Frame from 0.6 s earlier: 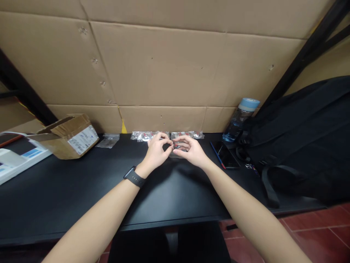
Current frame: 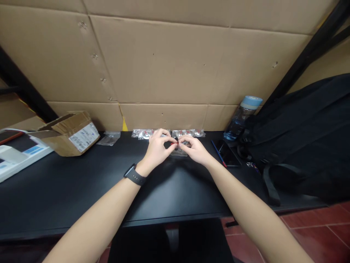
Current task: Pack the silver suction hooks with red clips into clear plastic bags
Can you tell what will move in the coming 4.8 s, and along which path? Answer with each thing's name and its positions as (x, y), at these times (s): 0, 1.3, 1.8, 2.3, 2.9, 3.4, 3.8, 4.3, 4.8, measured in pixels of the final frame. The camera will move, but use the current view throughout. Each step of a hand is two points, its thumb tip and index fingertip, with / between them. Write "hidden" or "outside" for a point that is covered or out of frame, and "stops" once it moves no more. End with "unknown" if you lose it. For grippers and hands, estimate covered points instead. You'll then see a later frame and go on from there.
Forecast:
silver suction hook with red clip: (177, 143) (157, 145) hidden hidden hidden hidden hidden hidden hidden
silver suction hook: hidden (197, 147) (197, 149) (198, 148) (197, 147) (181, 143) (177, 143) stops
small red clip: hidden (155, 153) (157, 152) (160, 142) (164, 140) (170, 141) (174, 143) stops
left hand: (175, 142)/(176, 142) (156, 142)/(156, 141) (161, 156)/(160, 155) (164, 145)/(163, 146) (168, 143)/(167, 142) (172, 141)/(173, 142) stops
right hand: (179, 145)/(179, 147) (195, 150)/(192, 145) (198, 152)/(194, 146) (200, 153)/(195, 144) (198, 151)/(194, 140) (181, 150)/(180, 138) (176, 151)/(179, 137) (175, 152)/(178, 139) (177, 143)/(177, 144)

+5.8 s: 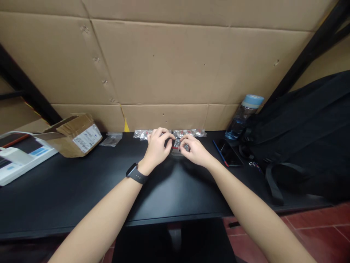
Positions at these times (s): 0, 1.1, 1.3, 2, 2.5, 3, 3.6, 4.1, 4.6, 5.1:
silver suction hook with red clip: hidden hidden hidden (158, 146) (160, 146) (176, 146) (178, 145) stops
silver suction hook: (179, 145) (176, 151) (172, 150) (149, 146) (147, 147) (145, 147) (145, 147) (145, 147) (147, 146) (148, 145)
small red clip: (178, 148) (178, 151) (174, 148) (147, 142) hidden hidden (145, 145) (145, 145) (146, 143) (147, 142)
left hand: (172, 141)/(175, 140) (178, 154)/(178, 154) (174, 149)/(174, 150) (148, 144)/(148, 145) (159, 142)/(159, 144) (175, 144)/(175, 144) (177, 144)/(177, 144) (178, 143)/(178, 142) (162, 136)/(165, 134) (148, 144)/(148, 146)
right hand: (181, 149)/(181, 151) (181, 149)/(181, 151) (181, 148)/(180, 148) (185, 149)/(182, 145) (183, 151)/(180, 147) (174, 153)/(174, 145) (176, 149)/(175, 145) (176, 146)/(177, 146) (179, 144)/(181, 143) (181, 144)/(182, 143)

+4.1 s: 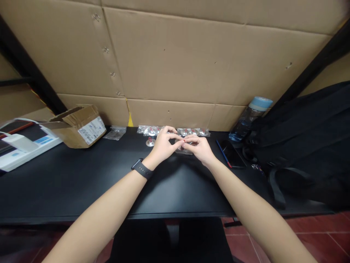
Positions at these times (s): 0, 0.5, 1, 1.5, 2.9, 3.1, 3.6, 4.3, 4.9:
silver suction hook with red clip: (183, 143) (183, 142) (184, 142) (186, 139) (186, 141) (186, 141) (191, 141) (198, 148) (196, 151)
silver suction hook: (150, 143) (151, 142) (152, 141) (180, 140) (184, 140) (184, 140) (190, 142) (199, 150) (196, 153)
left hand: (182, 141)/(183, 139) (167, 132)/(170, 131) (151, 140)/(151, 142) (176, 139)/(178, 140) (182, 140)/(181, 138) (182, 140)/(181, 138) (176, 151)/(179, 150) (184, 163)/(191, 158) (184, 164)/(191, 158)
right hand: (181, 144)/(181, 144) (185, 141)/(186, 141) (186, 142)/(187, 141) (186, 140)/(187, 139) (187, 143)/(184, 134) (185, 148)/(183, 134) (191, 147)/(188, 135) (197, 155)/(195, 151) (197, 158)/(196, 153)

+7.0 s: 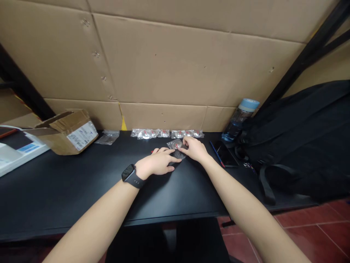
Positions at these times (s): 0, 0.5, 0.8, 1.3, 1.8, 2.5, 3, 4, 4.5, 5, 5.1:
clear plastic bag: (176, 150) (177, 151) (178, 150) (179, 145) (179, 146) (176, 147) (176, 144) (136, 129) (133, 136) stops
left hand: (173, 169)/(182, 162) (170, 155)/(176, 149) (169, 153)/(171, 150) (173, 148)/(171, 150) (171, 146)/(168, 151) (171, 152)/(172, 147) (173, 146)/(170, 148) (135, 132)/(134, 134) (125, 135)/(122, 135) (118, 140)/(111, 133) (116, 139)/(112, 135)
right hand: (180, 149)/(185, 146) (184, 147)/(182, 146) (186, 150)/(183, 147) (185, 146)/(184, 148) (184, 144)/(185, 149) (181, 149)/(176, 145) (179, 149)/(177, 145) (182, 147)/(181, 141) (183, 147)/(180, 144) stops

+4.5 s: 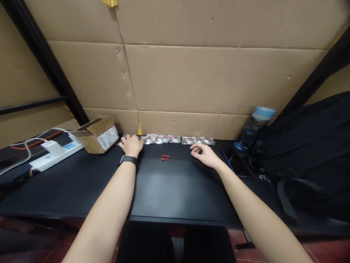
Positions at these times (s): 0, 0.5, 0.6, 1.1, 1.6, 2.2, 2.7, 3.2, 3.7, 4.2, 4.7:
clear plastic bag: (129, 140) (132, 139) (131, 139) (177, 143) (187, 158) stops
silver suction hook: hidden hidden hidden (208, 156) (207, 157) (206, 151) (190, 148) (188, 148) stops
small red clip: (166, 156) (166, 156) (166, 156) (166, 156) (166, 156) (166, 155) (184, 149) (185, 148) hidden hidden hidden
left hand: (141, 139)/(138, 139) (134, 143)/(129, 137) (133, 143)/(129, 139) (170, 146)/(175, 137) (168, 154)/(169, 153) (166, 154)/(165, 155) (184, 149)/(185, 150) stops
right hand: (192, 154)/(190, 150) (194, 154)/(192, 151) (194, 154)/(192, 151) (206, 154)/(204, 150) (208, 161)/(205, 154) (207, 156)/(203, 147) (191, 156)/(190, 145) (188, 155)/(189, 143) (187, 155)/(189, 143) stops

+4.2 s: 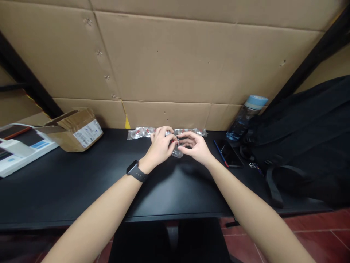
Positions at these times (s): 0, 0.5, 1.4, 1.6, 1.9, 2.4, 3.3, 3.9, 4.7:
silver suction hook: (178, 142) (177, 142) (179, 143) (179, 144) (180, 145) (177, 146) (174, 147) (176, 150) (156, 145)
left hand: (175, 141)/(176, 142) (175, 141)/(176, 143) (176, 143)/(177, 143) (177, 144)/(177, 145) (177, 142)/(178, 143) (179, 154)/(181, 145) (176, 154)/(177, 145) (180, 151)/(180, 152) (157, 150)/(154, 148)
right hand: (178, 149)/(180, 137) (178, 149)/(180, 138) (179, 145)/(178, 146) (180, 147)/(180, 150) (181, 147)/(181, 150) (181, 149)/(180, 151) (184, 147)/(183, 150) (181, 149)/(181, 152) (198, 147)/(198, 141)

